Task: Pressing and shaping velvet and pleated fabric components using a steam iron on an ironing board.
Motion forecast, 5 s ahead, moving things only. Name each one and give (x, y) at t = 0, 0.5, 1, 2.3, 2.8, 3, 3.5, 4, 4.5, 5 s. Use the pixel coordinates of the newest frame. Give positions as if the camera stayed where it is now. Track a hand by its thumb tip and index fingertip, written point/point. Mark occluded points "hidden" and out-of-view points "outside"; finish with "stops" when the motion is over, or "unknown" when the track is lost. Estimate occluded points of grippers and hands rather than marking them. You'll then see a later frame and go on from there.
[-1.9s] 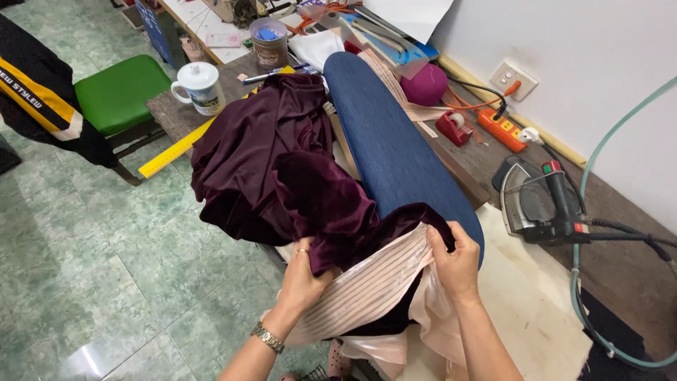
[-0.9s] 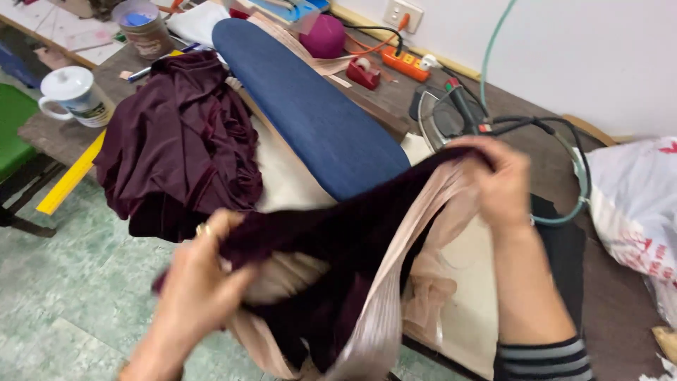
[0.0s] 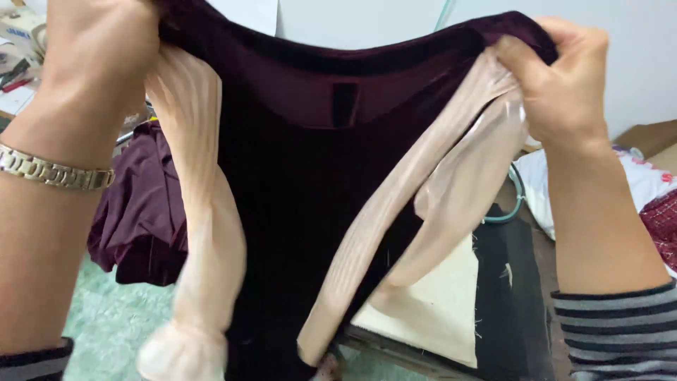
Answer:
burgundy velvet top with pink pleated straps: (307, 190) (361, 128) (296, 122) (306, 186) (302, 180) (304, 181) (310, 196) (315, 186) (334, 191) (328, 206)
left hand: outside/(118, 3) outside/(79, 2) outside (286, 152)/(287, 130) (349, 183)/(351, 184) (361, 180)/(363, 180) (343, 217)/(348, 204) (346, 207)/(347, 210) (337, 184)/(334, 183) (291, 139)/(285, 128)
right hand: (502, 37)/(505, 34) (632, 3)/outside (468, 54)/(465, 46) (367, 148)/(369, 138) (357, 180)/(363, 176) (373, 183)/(372, 184) (378, 148)/(370, 159) (378, 150)/(382, 158) (383, 159)/(377, 160) (377, 169)/(376, 167)

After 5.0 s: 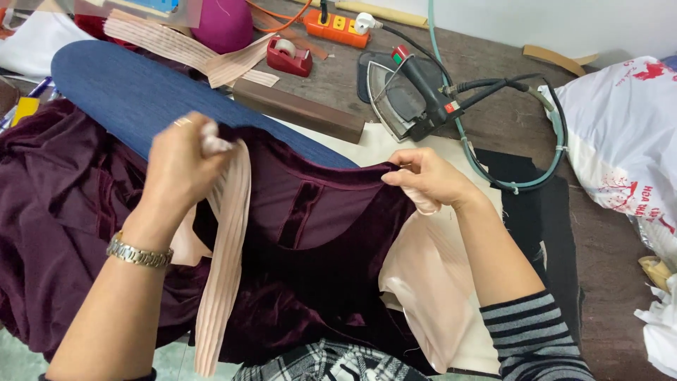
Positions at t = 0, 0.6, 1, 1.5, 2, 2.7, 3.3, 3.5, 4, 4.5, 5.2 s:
burgundy velvet top with pink pleated straps: (312, 259) (298, 244) (288, 237) (293, 238) (289, 240) (302, 254) (304, 251) (294, 241) (263, 222) (253, 236) (288, 255)
steam iron: (408, 96) (408, 96) (408, 96) (399, 89) (425, 110) (403, 239) (485, 161) (442, 123) (396, 105) (402, 104) (402, 104)
left hand: (232, 156)/(217, 134) (351, 232)/(351, 192) (378, 242)/(374, 193) (229, 264)/(223, 245) (266, 258)/(261, 241) (301, 259)/(284, 226) (299, 262)/(283, 227) (295, 260)/(282, 227) (318, 260)/(321, 241) (310, 232)/(308, 197) (263, 271)/(251, 274)
right hand: (378, 183)/(375, 173) (373, 191)/(368, 160) (426, 121)/(432, 98) (399, 72)/(406, 81) (439, 69)/(467, 110) (405, 253)/(437, 236) (481, 111)/(511, 144) (433, 82)/(449, 99) (392, 72)/(404, 80) (388, 183)/(376, 179) (400, 211)/(386, 194)

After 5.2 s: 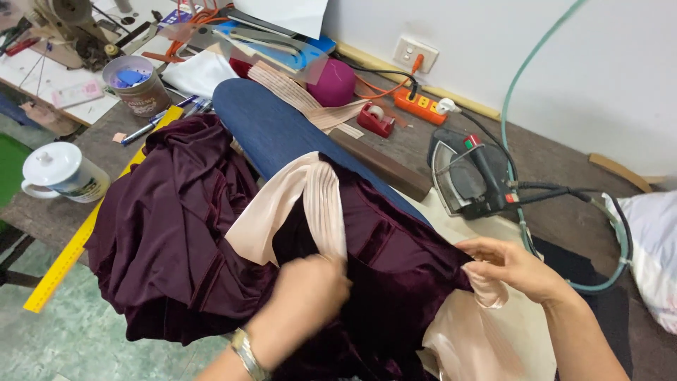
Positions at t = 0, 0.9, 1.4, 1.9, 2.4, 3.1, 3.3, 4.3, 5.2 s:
burgundy velvet top with pink pleated straps: (360, 277) (396, 293) (400, 290) (399, 303) (387, 305) (377, 313) (377, 338) (574, 368) (445, 351)
left hand: (339, 284)/(327, 284) (328, 183)/(324, 164) (463, 274)/(444, 264) (438, 265)/(446, 270) (417, 285)/(430, 270) outside/(375, 367) outside (474, 332)/(459, 339) (423, 367)/(408, 369)
right hand: (468, 266)/(455, 249) (511, 289)/(514, 280) (439, 361)/(429, 345) (488, 290)/(481, 284) (492, 294)/(488, 299) (438, 283)/(454, 289) (444, 335)/(468, 321) unknown

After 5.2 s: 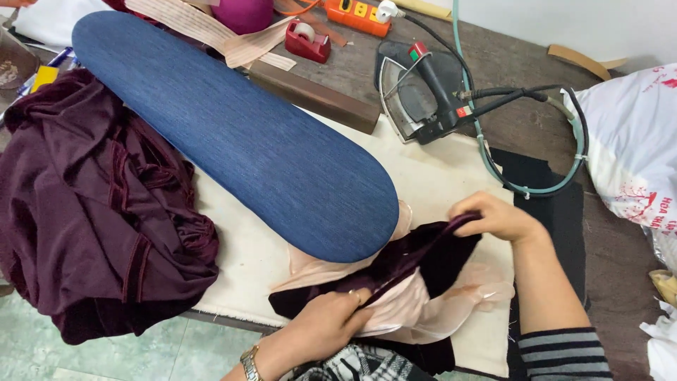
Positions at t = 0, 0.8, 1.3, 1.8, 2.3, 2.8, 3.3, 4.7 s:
burgundy velvet top with pink pleated straps: (397, 291) (375, 267) (371, 268) (370, 266) (371, 265) (373, 259) (375, 260) (370, 262)
left hand: (373, 313)/(360, 317) (329, 232)/(316, 214) (320, 251)/(305, 240) (306, 225)/(316, 232) (260, 265)/(244, 249) (334, 261)/(333, 235) (329, 247)/(343, 234) (300, 238)/(318, 234)
right hand: (451, 235)/(459, 234) (391, 147)/(390, 154) (394, 162)/(397, 157) (387, 208)/(378, 185) (383, 218)/(380, 183) (393, 230)/(396, 193) (391, 230)/(391, 221) (389, 228)/(387, 224)

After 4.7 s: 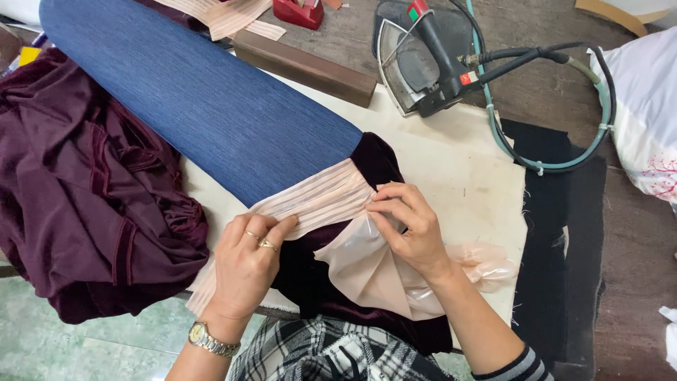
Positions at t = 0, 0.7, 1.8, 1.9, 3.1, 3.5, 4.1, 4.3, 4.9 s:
burgundy velvet top with pink pleated straps: (349, 249) (348, 249) (347, 249) (345, 248) (345, 226) (336, 225) (333, 235) (330, 236) (325, 238)
steam iron: (425, 64) (425, 64) (425, 64) (425, 64) (423, 60) (440, 54) (427, 163) (418, 159) (409, 158)
left hand: (275, 223)/(293, 219) (262, 237)/(280, 239) (283, 223)/(275, 233) (284, 223)/(280, 225) (277, 226)/(289, 208) (281, 220)/(287, 204) (276, 224)/(282, 209) (270, 227)/(279, 210) (265, 227)/(275, 213)
right hand: (371, 212)/(369, 208) (370, 205)/(363, 200) (378, 211)/(356, 209) (377, 211)/(357, 210) (428, 35)/(435, 45) (439, 10)/(453, 47) (439, 189)/(469, 155) (429, 189)/(469, 149) (421, 187)/(459, 147)

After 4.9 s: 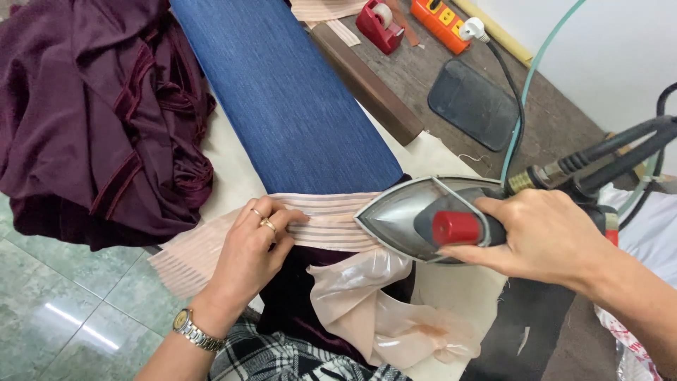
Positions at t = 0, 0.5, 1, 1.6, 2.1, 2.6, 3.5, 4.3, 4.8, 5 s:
burgundy velvet top with pink pleated straps: (338, 262) (338, 262) (332, 263) (347, 285) (371, 360) outside (303, 360) outside (366, 279) (383, 330)
steam iron: (442, 220) (503, 142) (471, 135) stops
left hand: (284, 226)/(302, 219) (292, 230)/(302, 219) (296, 231)/(299, 220) (299, 253)/(283, 222) outside (361, 373)/(420, 377) outside/(318, 371) unknown
right hand: (448, 254)/(494, 233) (514, 95)/(523, 126) (482, 104)/(490, 118) (410, 205)/(409, 189) outside unknown

